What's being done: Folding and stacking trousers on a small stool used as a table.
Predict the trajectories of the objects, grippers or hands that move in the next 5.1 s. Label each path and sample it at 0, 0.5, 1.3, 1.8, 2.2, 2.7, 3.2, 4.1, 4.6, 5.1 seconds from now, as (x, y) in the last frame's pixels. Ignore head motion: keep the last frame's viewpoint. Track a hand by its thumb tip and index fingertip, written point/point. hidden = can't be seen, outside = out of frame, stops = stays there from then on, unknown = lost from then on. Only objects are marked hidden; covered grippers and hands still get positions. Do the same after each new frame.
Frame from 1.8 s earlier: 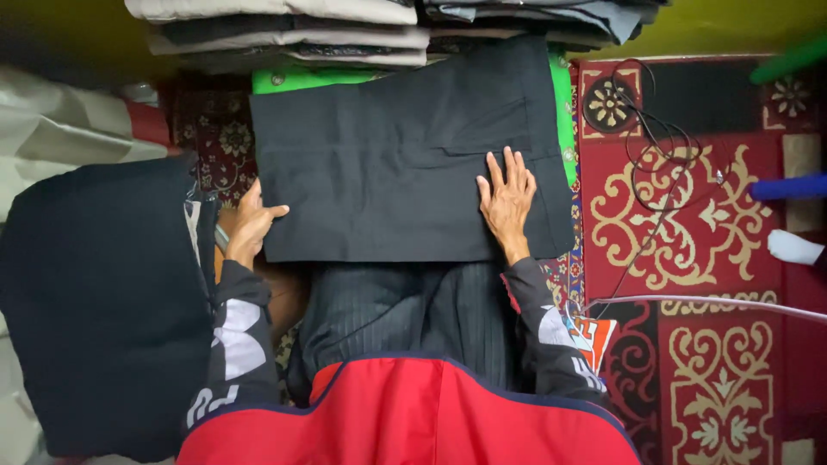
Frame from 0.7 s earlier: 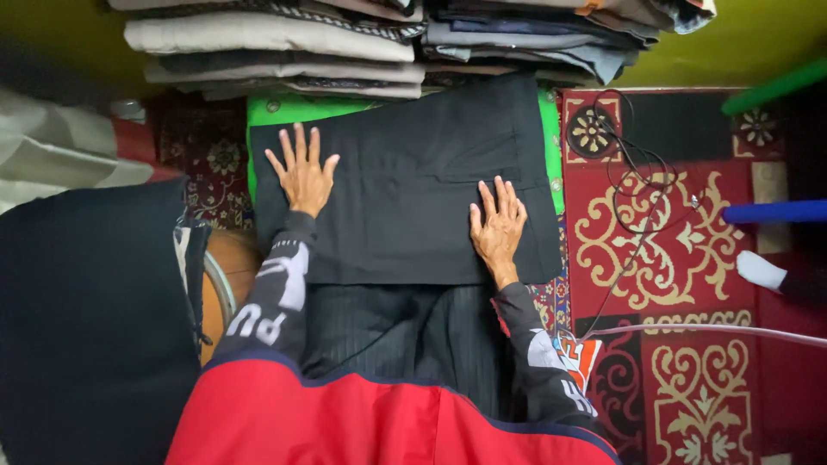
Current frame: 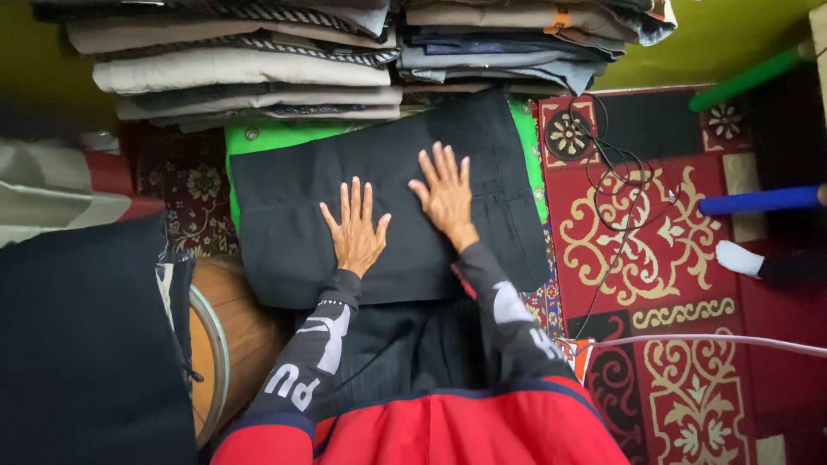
black trousers with striped waistband lining and tags: (390, 209) (392, 211) (399, 212) (399, 213) (399, 213) (402, 212) (401, 217) (446, 205) (447, 201) (447, 198)
left hand: (387, 216)/(367, 184) (388, 214)/(369, 182) (336, 201)/(319, 172) (355, 170)/(324, 145) (318, 248)/(285, 225) (278, 284)/(252, 282) (290, 277)/(282, 260) (399, 207)/(387, 178) (392, 192)/(367, 168) (352, 139)/(334, 136)
right hand: (411, 182)/(423, 152) (403, 219)/(410, 185) (444, 203)/(460, 174) (444, 203)/(459, 175) (446, 204)/(461, 175) (381, 228)/(387, 205) (358, 256)/(358, 241) (437, 237)/(448, 211) (445, 235)/(452, 218) (443, 233)/(447, 219)

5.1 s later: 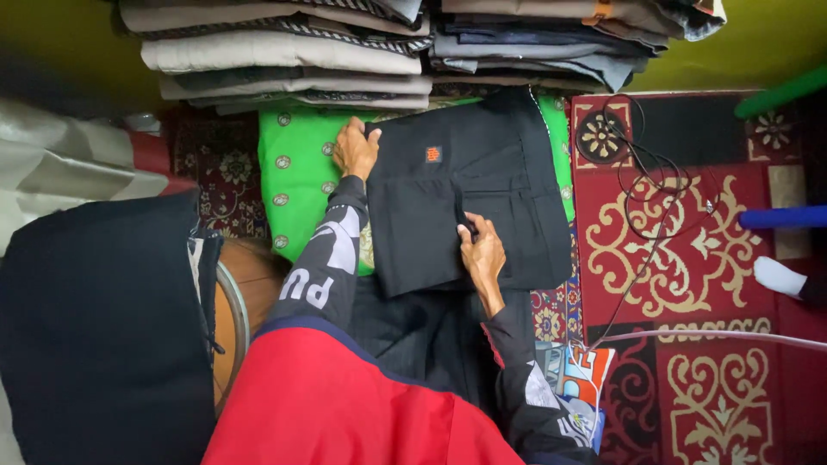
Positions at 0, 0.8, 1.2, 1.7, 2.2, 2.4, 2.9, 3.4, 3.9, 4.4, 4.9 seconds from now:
black trousers with striped waistband lining and tags: (468, 194) (464, 194) (469, 195) (471, 199) (480, 200) (501, 190) (478, 199) (482, 207) (444, 216) (448, 212) (467, 206)
left hand: (378, 132)/(361, 128) (423, 198)/(398, 166) (398, 224)/(373, 196) (387, 218)/(367, 211) (408, 204)/(395, 207) (438, 195)/(441, 198) (411, 212)/(418, 209) (428, 220)/(425, 192) (372, 239)/(365, 199) (385, 241)/(370, 191) (466, 244)/(477, 221)
right hand: (461, 227)/(466, 213) (455, 235)/(466, 216) (448, 193)/(458, 168) (469, 257)/(474, 233) (406, 250)/(422, 213) (473, 232)/(476, 206) (427, 270)/(429, 241) (475, 292)/(494, 259) (427, 249)/(434, 213) (414, 191)/(414, 175) (486, 221)/(479, 218)

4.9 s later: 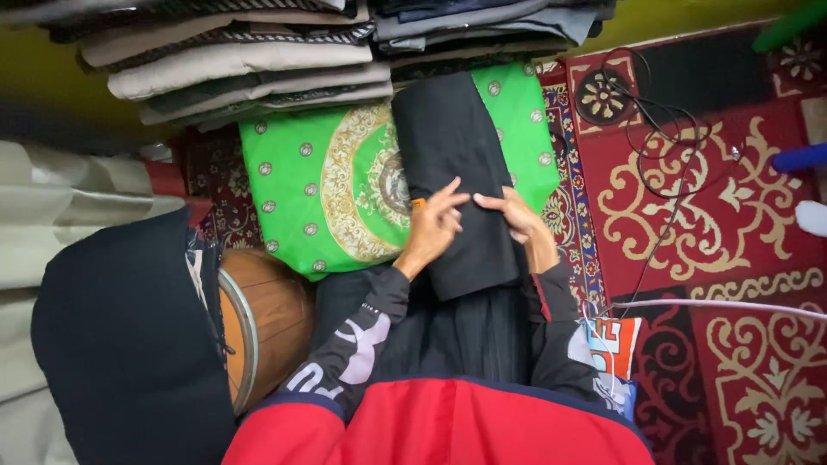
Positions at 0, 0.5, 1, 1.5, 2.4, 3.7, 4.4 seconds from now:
black trousers with striped waistband lining and tags: (456, 183) (471, 187) (471, 186) (478, 184) (416, 147) (414, 190) (417, 192)
left hand: (460, 222)/(467, 197) (486, 183)/(473, 140) (485, 182)/(471, 138) (470, 163)/(466, 124) (338, 193)/(346, 163) (335, 208)/(352, 207) (346, 218)/(356, 220)
right hand: (477, 196)/(472, 193) (509, 199)/(534, 190) (513, 212)/(541, 212) (505, 200)/(509, 187) (477, 170)/(442, 143) (374, 253)/(378, 204) (367, 249)/(361, 208)

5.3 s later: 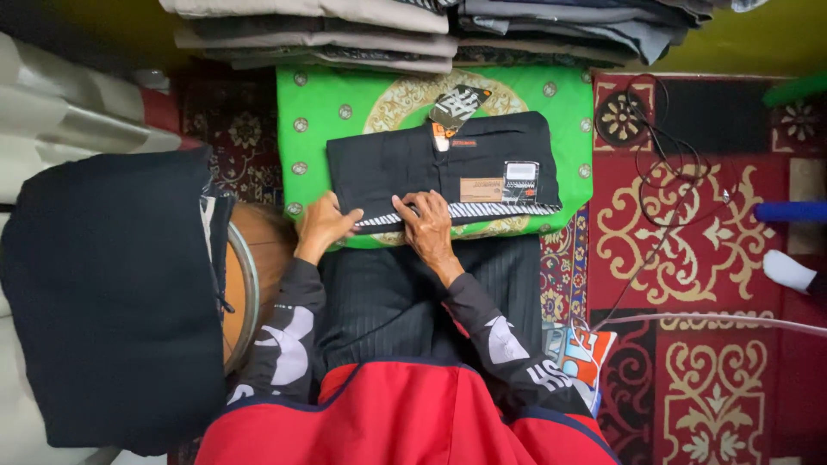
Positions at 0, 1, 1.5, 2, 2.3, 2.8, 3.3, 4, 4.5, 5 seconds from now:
left hand: (361, 212)/(351, 210) (413, 175)/(407, 141) (413, 161)/(405, 148) (435, 174)/(428, 131) (431, 178)/(426, 133) (415, 190)/(425, 148) (414, 195)/(432, 166) (420, 185)/(406, 141) (435, 185)/(434, 153) (438, 180)/(442, 161)
right hand: (407, 216)/(393, 197) (445, 206)/(436, 187) (445, 210)/(442, 195) (445, 215)/(447, 207) (539, 159)/(558, 161) (545, 166)/(560, 174) (541, 115)/(545, 124) (476, 165)/(506, 133) (473, 132)/(495, 114) (455, 108)/(479, 92)

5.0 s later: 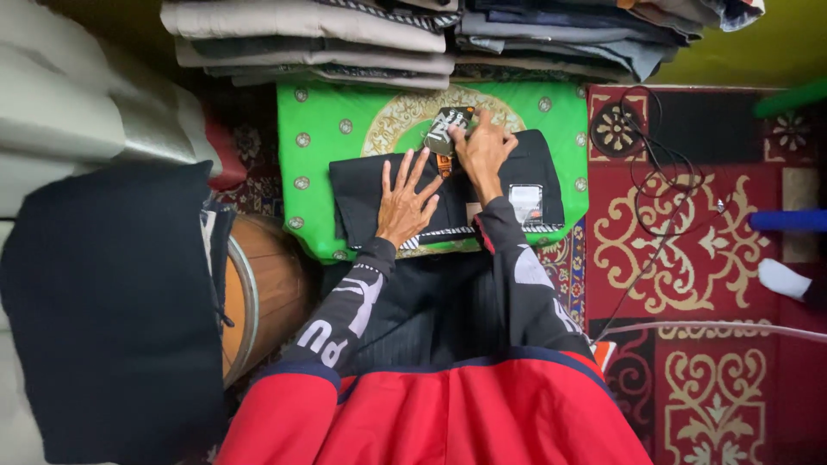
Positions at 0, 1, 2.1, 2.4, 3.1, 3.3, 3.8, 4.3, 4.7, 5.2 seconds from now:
left hand: (436, 198)/(440, 179) (432, 199)/(439, 169) (431, 198)/(436, 164) (431, 197)/(434, 165) (425, 154)/(401, 158) (426, 152)/(404, 149) (433, 190)/(431, 148) (365, 155)/(343, 140) (351, 190)/(352, 173) (354, 177)/(355, 180)
right hand: (453, 126)/(476, 110) (460, 171)/(481, 153) (503, 177)/(504, 169) (440, 180)/(454, 148) (445, 182)/(454, 152) (444, 180)/(453, 152) (446, 175)/(453, 146) (527, 181)/(559, 169) (527, 184)/(546, 175) (521, 176)/(530, 173)

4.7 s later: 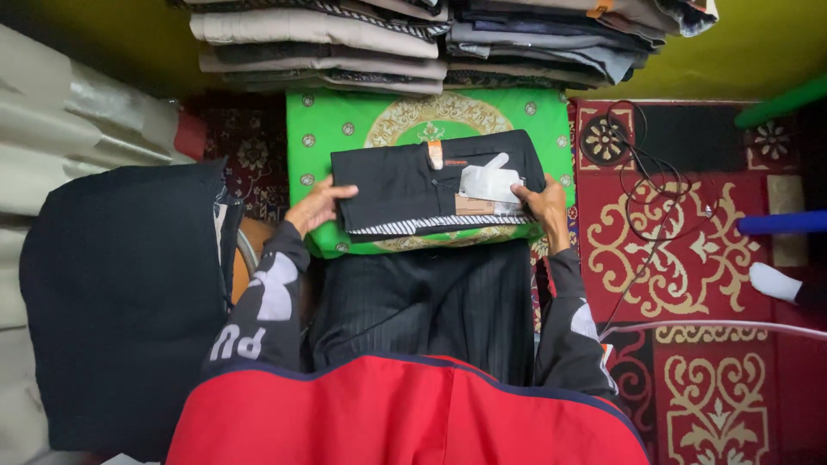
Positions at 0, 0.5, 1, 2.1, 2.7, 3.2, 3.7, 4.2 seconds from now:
black trousers with striped waistband lining and tags: (439, 185) (431, 175) (427, 160) outside outside outside outside outside
left hand: (355, 190)/(356, 178) (358, 178)/(359, 181) (352, 152)/(351, 155) outside outside outside outside outside
right hand: (514, 187)/(531, 180) (508, 180)/(517, 179) (513, 168)/(505, 174) outside outside outside outside outside

